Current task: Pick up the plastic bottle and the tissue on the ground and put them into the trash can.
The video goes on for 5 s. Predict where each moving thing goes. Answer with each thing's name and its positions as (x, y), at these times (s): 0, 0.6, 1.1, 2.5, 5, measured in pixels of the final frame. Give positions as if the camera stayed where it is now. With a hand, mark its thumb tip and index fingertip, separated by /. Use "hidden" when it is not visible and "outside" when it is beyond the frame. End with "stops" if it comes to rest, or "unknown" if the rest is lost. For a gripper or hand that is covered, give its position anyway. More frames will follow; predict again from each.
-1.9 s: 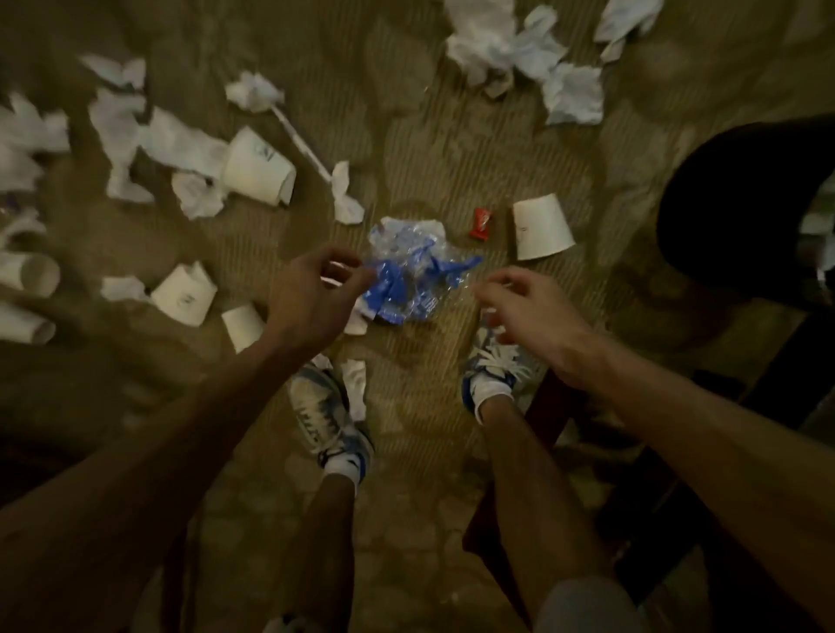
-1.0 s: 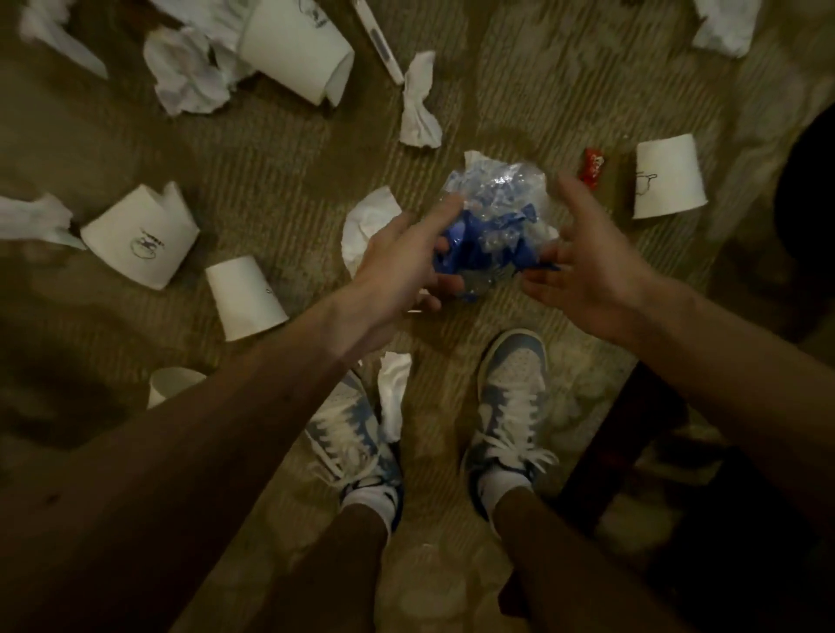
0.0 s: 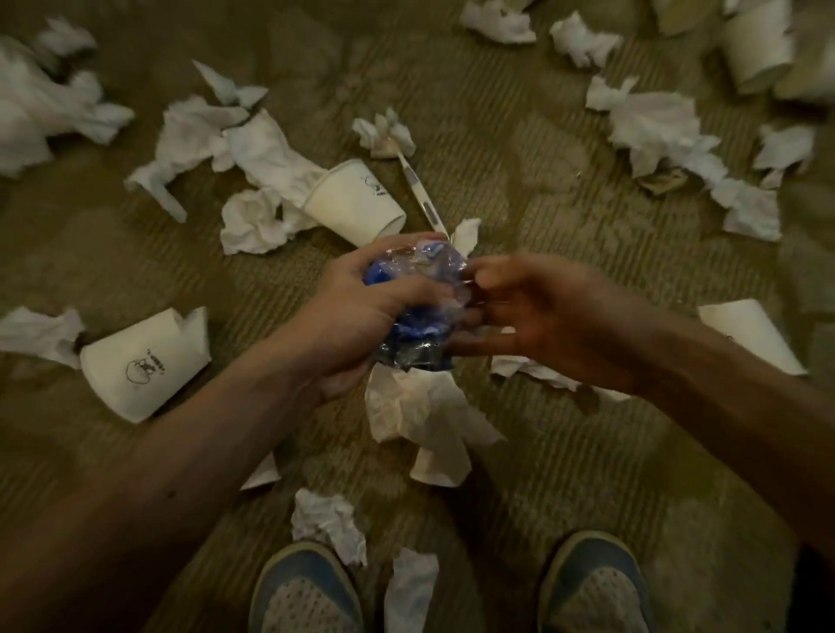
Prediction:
crushed clear plastic bottle with blue label: (420, 300) (441, 300) (346, 429) (329, 405) outside
long folded white tissue: (411, 590) (411, 590) (407, 625) (478, 373) hidden
large crumpled white tissue: (428, 420) (428, 420) (428, 420) (411, 441) hidden
left hand: (450, 298)/(453, 243) (502, 302)/(478, 273) (382, 400)/(370, 433) (341, 344)/(344, 386) outside
right hand: (461, 288)/(429, 288) (469, 244)/(397, 267) (379, 529)/(390, 540) (450, 345)/(446, 365) outside

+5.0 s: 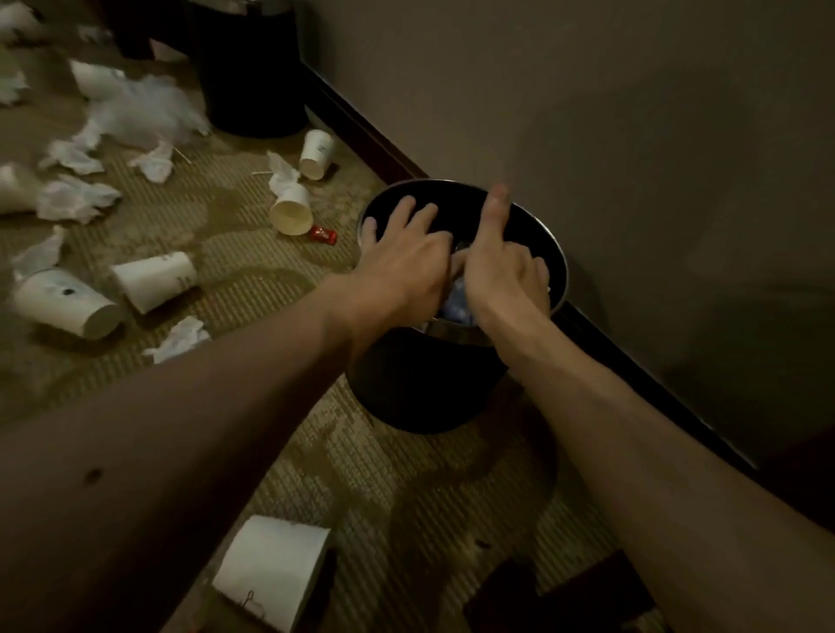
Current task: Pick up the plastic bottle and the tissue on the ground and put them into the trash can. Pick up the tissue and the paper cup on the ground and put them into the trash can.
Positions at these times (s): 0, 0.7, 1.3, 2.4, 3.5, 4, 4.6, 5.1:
white paper cup with line drawing: (273, 570) (273, 570) (276, 566) outside outside outside outside outside
left hand: (452, 255)/(440, 219) (285, 490)/(289, 457) (229, 580)/(213, 543) outside outside outside outside outside
right hand: (499, 188)/(465, 256) (304, 527)/(322, 486) (270, 591)/(296, 533) outside outside outside outside outside

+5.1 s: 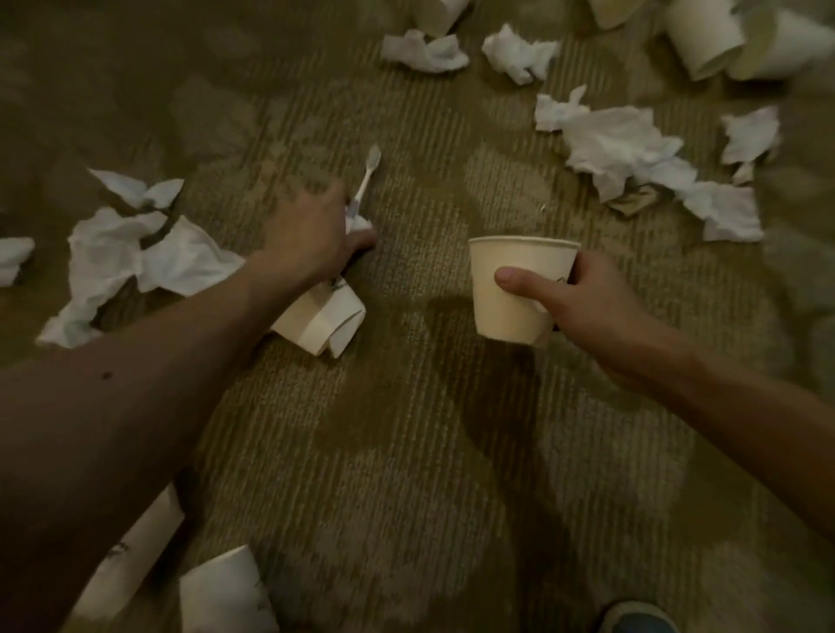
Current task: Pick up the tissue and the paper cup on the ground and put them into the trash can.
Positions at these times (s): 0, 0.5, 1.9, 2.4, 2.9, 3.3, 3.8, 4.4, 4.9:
white paper cup with line drawing: (519, 288) (652, 174) outside stops
white toothbrush: (363, 185) (471, 114) outside outside stops
white paper cup with line drawing: (226, 594) (226, 594) (226, 594) (226, 594) (226, 594) (226, 594) (223, 608) (227, 630) (242, 584)
left hand: (376, 229)/(345, 205) (506, 139)/(485, 176) outside outside (652, 134)/(560, 154) (154, 552)/(149, 575) outside/(174, 606) outside outside
right hand: (500, 270)/(510, 250) (631, 141)/(690, 86) outside outside (701, 298)/(689, 263) (301, 548)/(281, 510) (175, 630)/(216, 534) outside/(178, 573) (154, 609)/(198, 547)

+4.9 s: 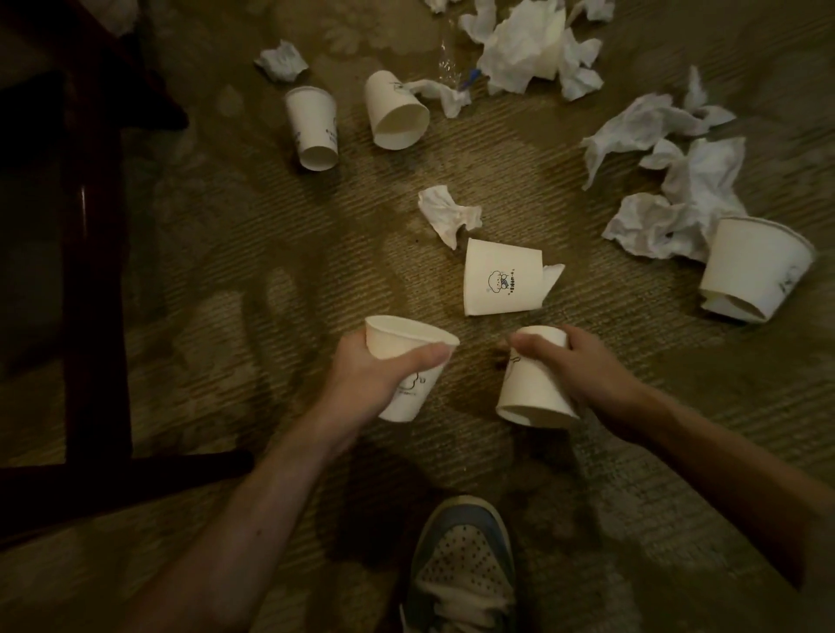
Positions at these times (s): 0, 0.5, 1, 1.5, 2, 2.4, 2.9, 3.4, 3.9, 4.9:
white paper cup with line drawing: (538, 378) (572, 316) (605, 305) outside hidden hidden hidden hidden hidden hidden
white paper cup with line drawing: (408, 368) (454, 297) (482, 288) (713, 261) hidden hidden hidden hidden hidden hidden
torn paper cup with cartoon print: (506, 278) (506, 275) (532, 266) (765, 267) outside hidden hidden hidden hidden hidden
left hand: (450, 356)/(420, 338) (482, 257)/(474, 268) (514, 252)/(505, 259) (807, 204)/(742, 225) unknown
right hand: (510, 333)/(523, 333) (557, 262)/(546, 279) (588, 248)/(575, 269) outside/(818, 260) unknown

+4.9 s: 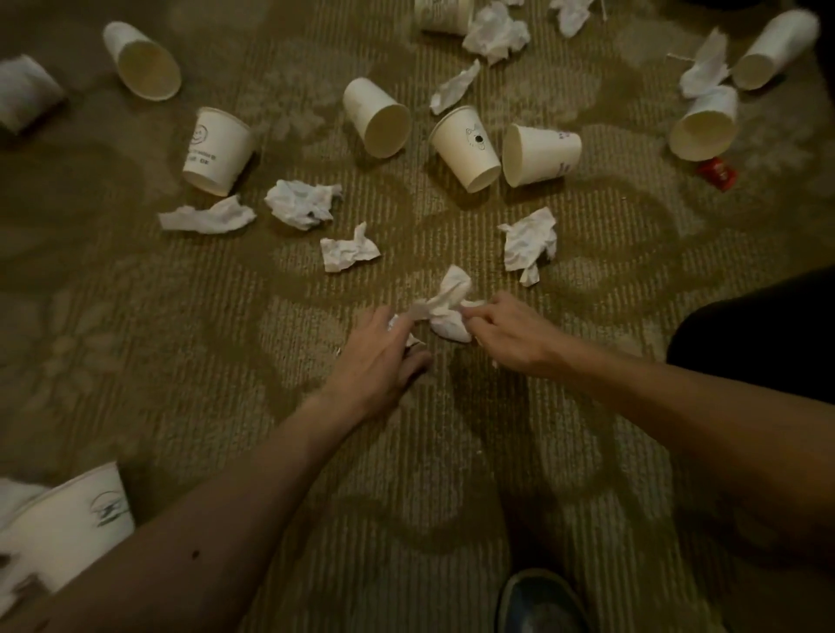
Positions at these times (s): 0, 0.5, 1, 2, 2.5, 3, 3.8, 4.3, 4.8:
large crumpled white tissue: (402, 334) (331, 375) (211, 386) (286, 331) (212, 329) (209, 326) (163, 317) (186, 321) (301, 273)
squarish crumpled white tissue: (453, 309) (380, 385) hidden hidden hidden hidden hidden hidden hidden
small white tissue piece: (348, 249) (348, 249) (348, 249) (310, 322) hidden hidden hidden hidden hidden
crumpled white tissue with dark spot: (303, 202) (303, 202) (303, 202) (303, 202) (303, 202) (292, 203) (153, 281) hidden hidden
elongated crumpled white tissue: (207, 217) (207, 217) (207, 217) (207, 217) (207, 217) (207, 217) (207, 217) (206, 231) (327, 272)
left hand: (429, 351)/(417, 319) (369, 371)/(360, 318) (216, 321)/(244, 355) (221, 282)/(273, 305) (244, 289)/(247, 312) (216, 280)/(233, 326) (148, 264)/(185, 285) (173, 276)/(186, 304) (298, 216)/(321, 235)
right hand: (464, 316)/(454, 326) (391, 279)/(340, 354) (246, 241)/(220, 344) (312, 232)/(299, 308) (253, 263)/(210, 335) (275, 218)/(281, 206) (176, 306)/(162, 319) (205, 267)/(222, 247) (304, 205)/(301, 255)

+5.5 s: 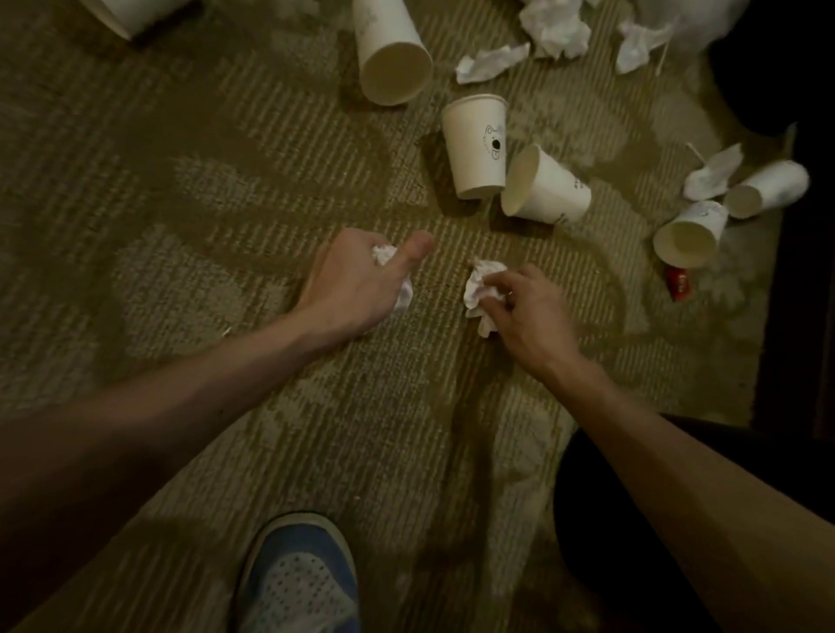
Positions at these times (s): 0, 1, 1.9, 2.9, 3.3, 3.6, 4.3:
large crumpled white tissue: (394, 274) outside outside hidden hidden hidden hidden
crumpled white tissue with a tail: (484, 294) outside hidden hidden hidden hidden hidden
tiny white paper scrap: hidden hidden hidden (441, 363) (495, 275) hidden hidden
paper cup with bear face: (475, 145) (475, 145) (475, 145) (475, 145) (475, 145) (486, 141) (473, 187)
white paper cup with small lettering: (545, 187) (545, 187) (545, 187) (545, 187) (545, 187) (538, 190) (529, 201)
left hand: (427, 230)/(388, 287) outside outside (426, 362)/(451, 348) (464, 248)/(474, 238) (509, 159)/(480, 72) (489, 170)/(476, 136)
right hand: (482, 296)/(481, 280) outside outside (436, 364)/(442, 343) (490, 274)/(493, 297) (556, 194)/(560, 199) (510, 224)/(540, 170)

